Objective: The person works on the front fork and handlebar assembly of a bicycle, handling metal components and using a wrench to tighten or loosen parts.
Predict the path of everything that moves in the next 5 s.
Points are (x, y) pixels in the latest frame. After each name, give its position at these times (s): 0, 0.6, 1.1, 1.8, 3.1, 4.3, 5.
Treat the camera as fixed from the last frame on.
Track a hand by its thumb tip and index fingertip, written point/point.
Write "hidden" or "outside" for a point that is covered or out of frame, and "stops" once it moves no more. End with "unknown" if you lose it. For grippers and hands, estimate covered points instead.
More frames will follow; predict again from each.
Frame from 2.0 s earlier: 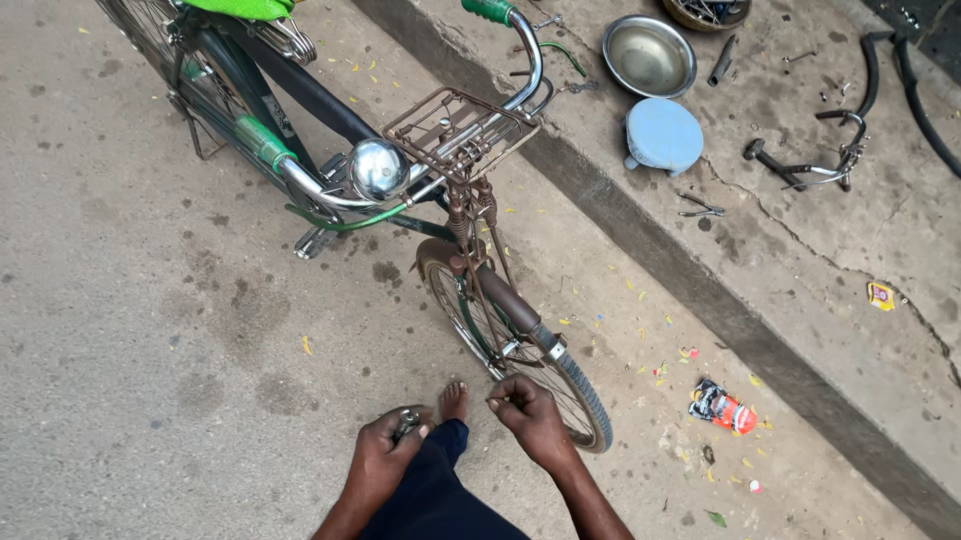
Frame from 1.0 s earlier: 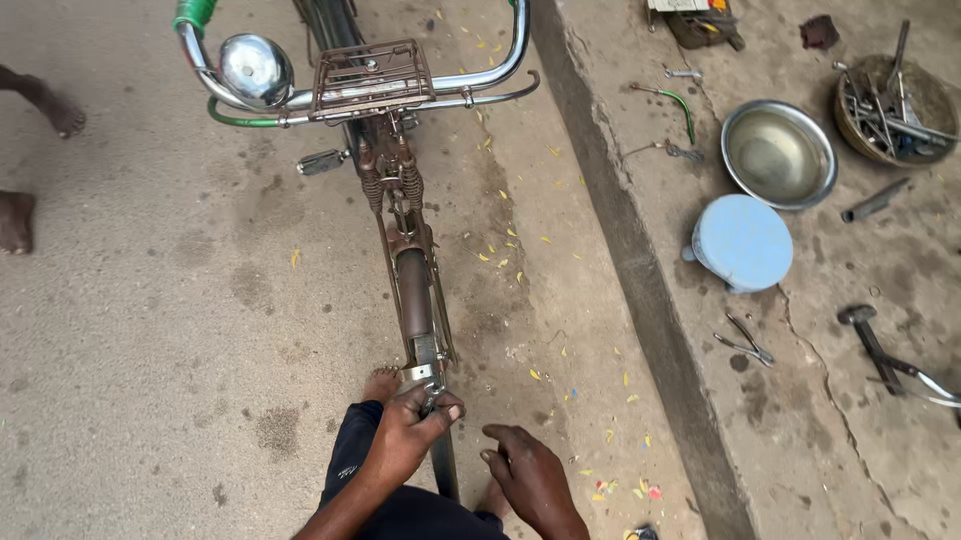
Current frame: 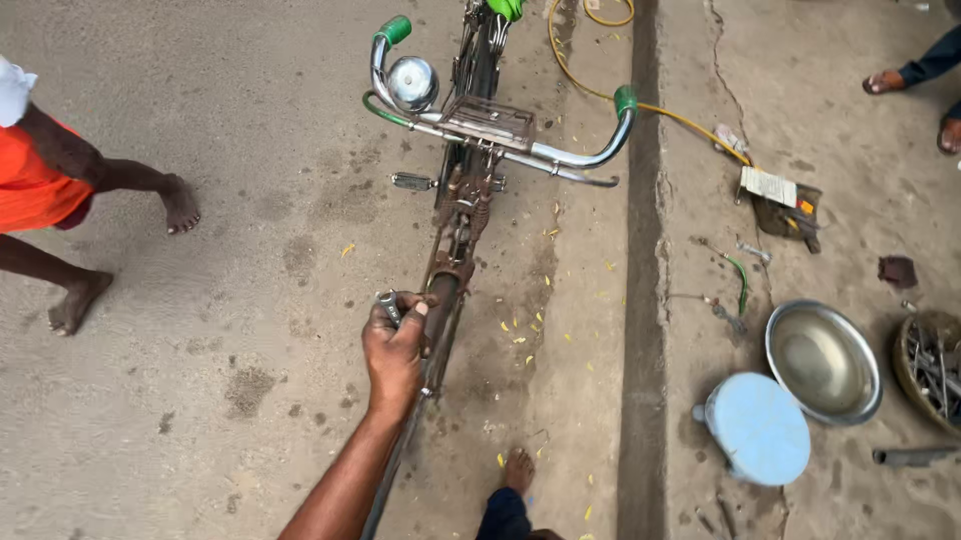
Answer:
silver open-ended wrench: (390, 309) (448, 149) (461, 138) (468, 149) (509, 162) (512, 165) (519, 151)
left hand: (420, 311)/(420, 305) (472, 145)/(466, 148) (477, 124)/(473, 126) (486, 140)/(476, 140) (509, 148)/(492, 141) (511, 151)/(495, 140) (525, 137)/(492, 129)
right hand: (541, 504)/(542, 496) (650, 263)/(641, 259) (635, 259)/(629, 262) (622, 227)/(614, 234) (641, 162)/(625, 172) (640, 174)/(634, 192) (394, 95)/(388, 81)

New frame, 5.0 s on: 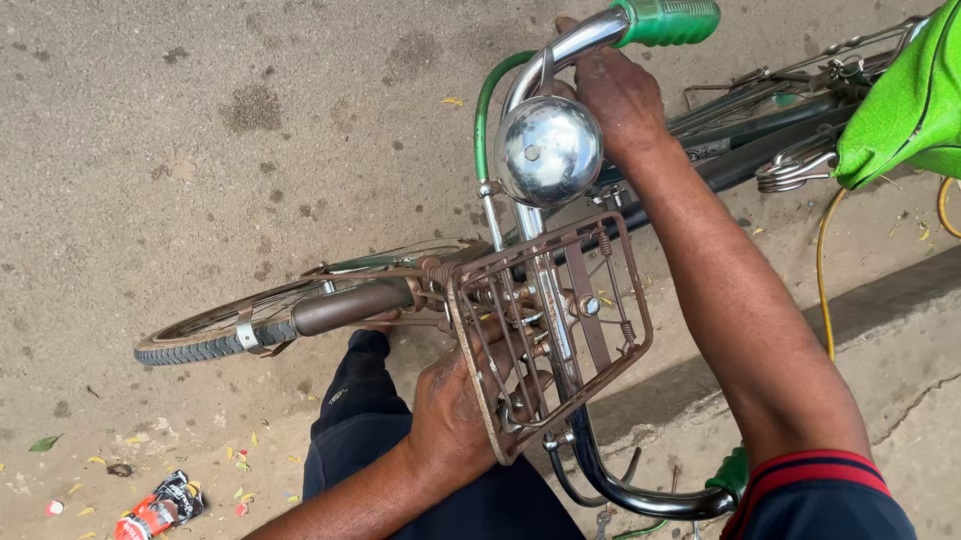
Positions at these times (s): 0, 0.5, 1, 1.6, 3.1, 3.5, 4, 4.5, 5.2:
silver open-ended wrench: (508, 408) (502, 410) (501, 403) (448, 436) (444, 400) (494, 344) (493, 331) (486, 348) (478, 332)
left hand: (543, 395)/(526, 340) (522, 394)/(525, 354) (518, 407)/(525, 343) (477, 393)/(478, 370) (499, 419)/(506, 404) (547, 363)/(541, 351) (541, 360)/(527, 341) (539, 352)/(525, 336) (539, 345)/(522, 329)
right hand: (559, 89)/(576, 65) (531, 21)/(550, 47) (538, 45)/(565, 54) (940, 400)/(900, 400) (573, 480)/(551, 462) (611, 481)/(591, 467) (628, 481)/(618, 462) (674, 480)/(644, 451) (660, 474)/(645, 466)

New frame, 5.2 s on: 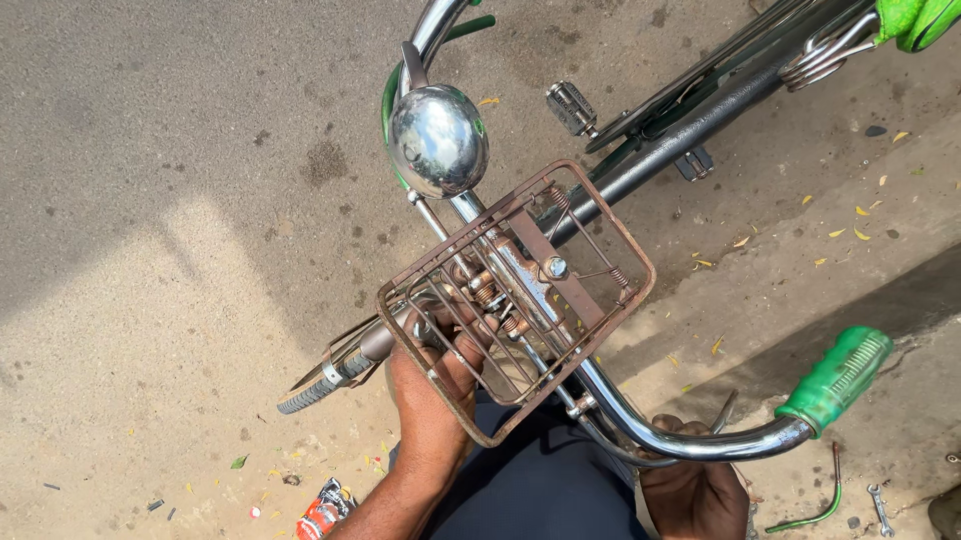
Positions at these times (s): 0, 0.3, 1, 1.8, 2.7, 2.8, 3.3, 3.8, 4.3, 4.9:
silver open-ended wrench: (420, 328) (422, 323) (428, 322) hidden hidden hidden (425, 420) (446, 393) (470, 363) (482, 368)
left hand: (487, 328)/(473, 315) (484, 323)/(469, 306) (493, 324)/(480, 310) (482, 347)/(498, 332) (494, 348)/(531, 334) (495, 349)/(530, 336) (432, 376)/(444, 350) (462, 377)/(465, 348) (488, 364)/(488, 346) (482, 388)/(491, 360)
right hand: (712, 442)/(688, 435) (725, 450)/(700, 442) (697, 437)/(675, 432) (703, 422)/(683, 419) (713, 429)/(685, 428) (709, 428)/(685, 429) (715, 427)/(692, 425) (717, 431)/(691, 428) (717, 431)/(689, 428) (737, 428)/(694, 421)

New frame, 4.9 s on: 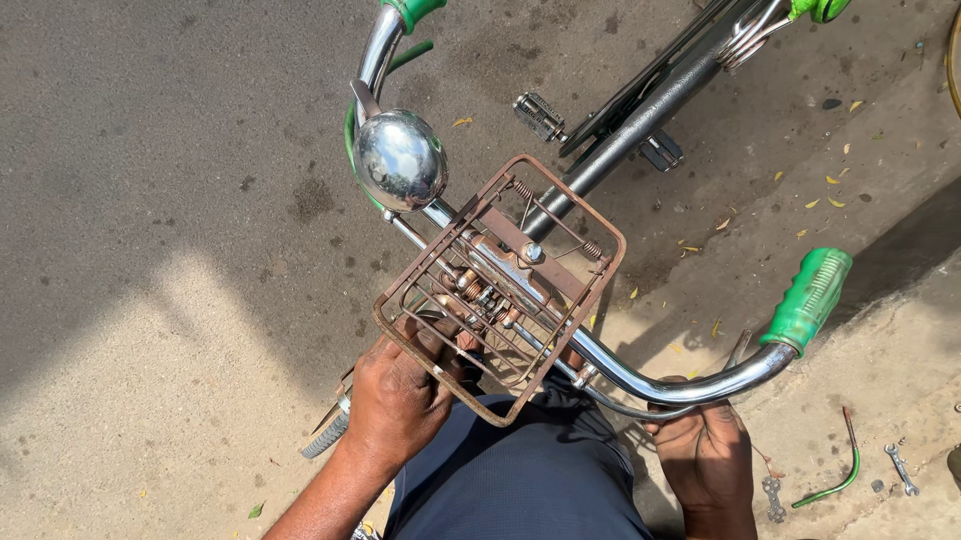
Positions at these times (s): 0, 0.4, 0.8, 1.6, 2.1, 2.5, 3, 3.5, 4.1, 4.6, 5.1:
left hand: (462, 363)/(467, 334) (454, 362)/(465, 337) (450, 340)/(446, 322) (456, 350)/(460, 327) (463, 349)/(461, 319) (454, 348)/(454, 318) (462, 344)/(464, 317) (460, 362)/(457, 314) (462, 332)/(463, 298) (454, 366)/(457, 316) (456, 333)/(465, 303)
right hand: (716, 382)/(676, 382) (707, 385)/(666, 383) (705, 385)/(671, 389) (680, 392)/(651, 397) (697, 383)/(670, 383) (704, 389)/(671, 389) (708, 387)/(678, 389) (702, 388)/(668, 384) (705, 387)/(671, 387) (706, 385)/(665, 383) (706, 383)/(676, 380)

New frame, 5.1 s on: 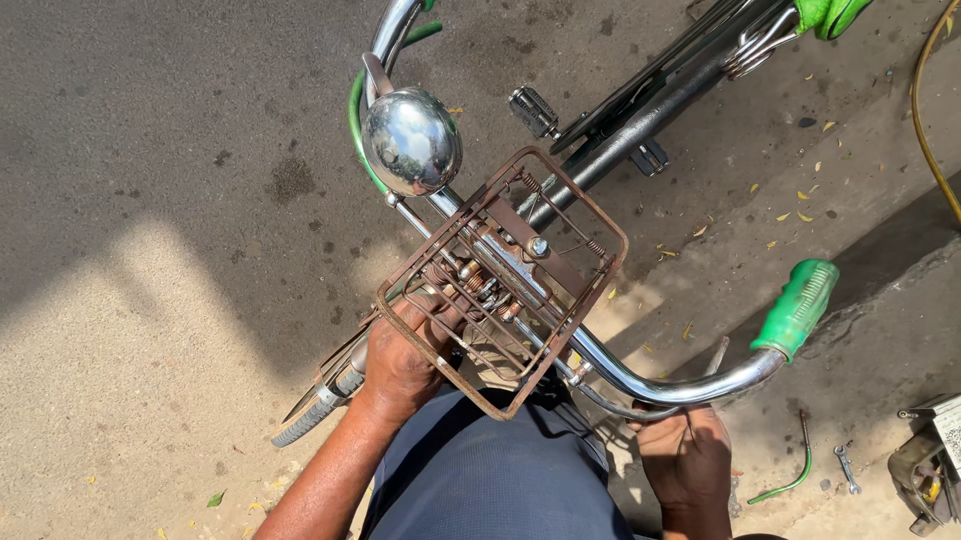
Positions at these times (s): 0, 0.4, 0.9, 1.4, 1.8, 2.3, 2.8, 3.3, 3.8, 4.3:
silver open-ended wrench: hidden (451, 358) (478, 370) (461, 345) (458, 333) (469, 314) (472, 324) (445, 313) (456, 319) (472, 315)
left hand: (458, 325)/(472, 294) (445, 370)/(453, 331) (500, 377)/(497, 304) (467, 359)/(470, 324) (441, 365)/(448, 334) (445, 364)/(441, 334) (480, 379)/(480, 319) (424, 338)/(430, 307) (435, 348)/(434, 320) (449, 353)/(451, 324)
right hand: (695, 386)/(666, 381) (698, 387)/(664, 384) (694, 387)/(667, 383) (694, 388)/(661, 385) (707, 405)/(679, 383) (701, 398)/(671, 379) (711, 399)/(683, 383) (681, 386)/(655, 382) (696, 385)/(663, 384) (689, 385)/(659, 381)

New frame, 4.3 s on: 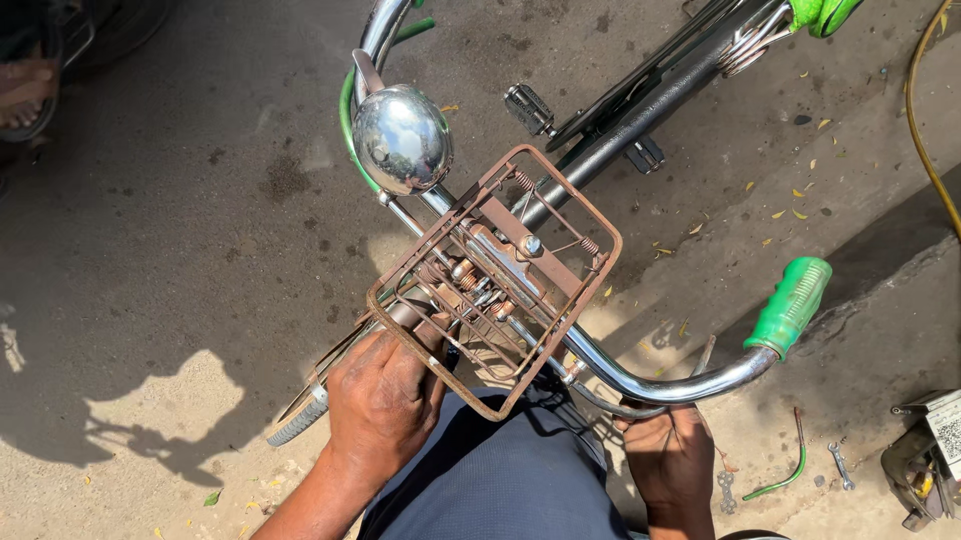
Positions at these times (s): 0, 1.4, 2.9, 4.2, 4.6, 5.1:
silver open-ended wrench: (458, 322) (423, 329) (437, 320) (433, 332) (445, 322) (439, 331)
left hand: (436, 361)/(437, 332) (394, 360)/(391, 348) (412, 361)/(407, 328) (412, 365)/(407, 341) (423, 366)/(418, 335) (416, 365)/(411, 341)

